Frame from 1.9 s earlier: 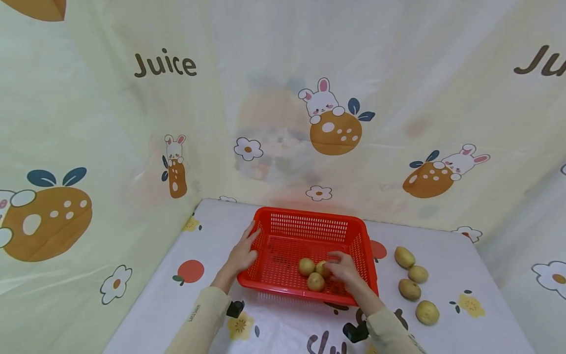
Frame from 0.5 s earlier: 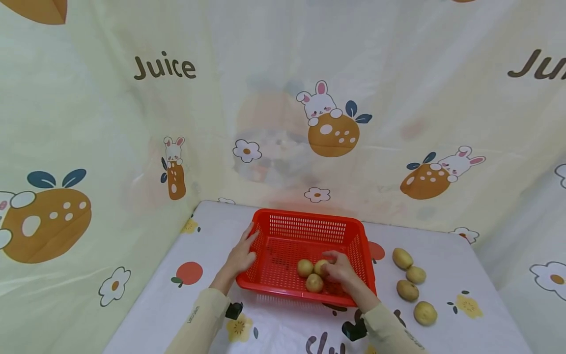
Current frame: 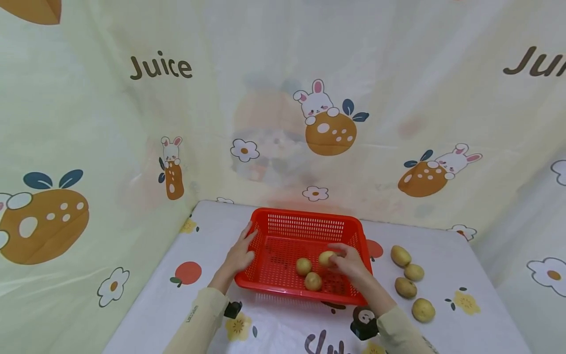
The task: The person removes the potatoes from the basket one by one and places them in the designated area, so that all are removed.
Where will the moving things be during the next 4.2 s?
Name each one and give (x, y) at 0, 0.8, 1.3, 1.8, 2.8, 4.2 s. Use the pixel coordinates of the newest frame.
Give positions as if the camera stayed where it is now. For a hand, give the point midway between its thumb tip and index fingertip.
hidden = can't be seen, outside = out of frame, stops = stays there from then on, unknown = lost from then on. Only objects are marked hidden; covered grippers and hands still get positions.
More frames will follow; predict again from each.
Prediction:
yellow potato: (328, 259) (365, 258) (392, 269) (399, 286) (394, 302) (385, 288)
right hand: (337, 250) (374, 247) (401, 258) (407, 276) (404, 292) (393, 254)

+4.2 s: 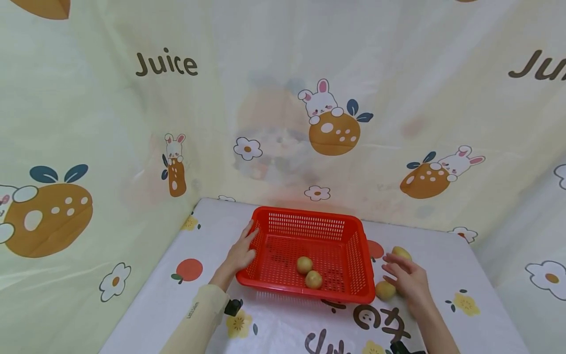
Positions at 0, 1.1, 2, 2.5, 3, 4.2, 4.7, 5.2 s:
yellow potato: (313, 279) (313, 279) (313, 279) (313, 280) (313, 280) (323, 263) (335, 256) (369, 260)
right hand: (394, 255) (336, 249) (325, 258) (322, 267) (322, 269) (333, 254) (348, 248) (382, 254)

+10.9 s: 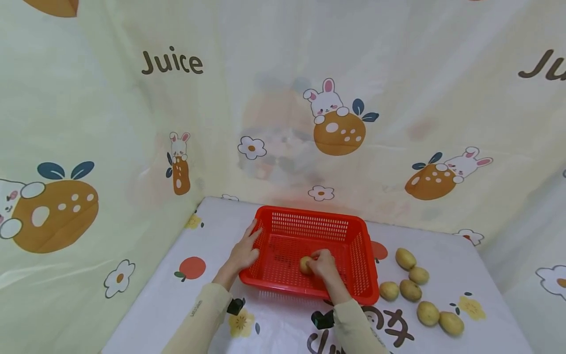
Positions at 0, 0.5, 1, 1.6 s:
yellow potato: (307, 265) (311, 259) (320, 248) (350, 252)
right hand: (319, 256) (322, 252) (332, 243) (363, 245)

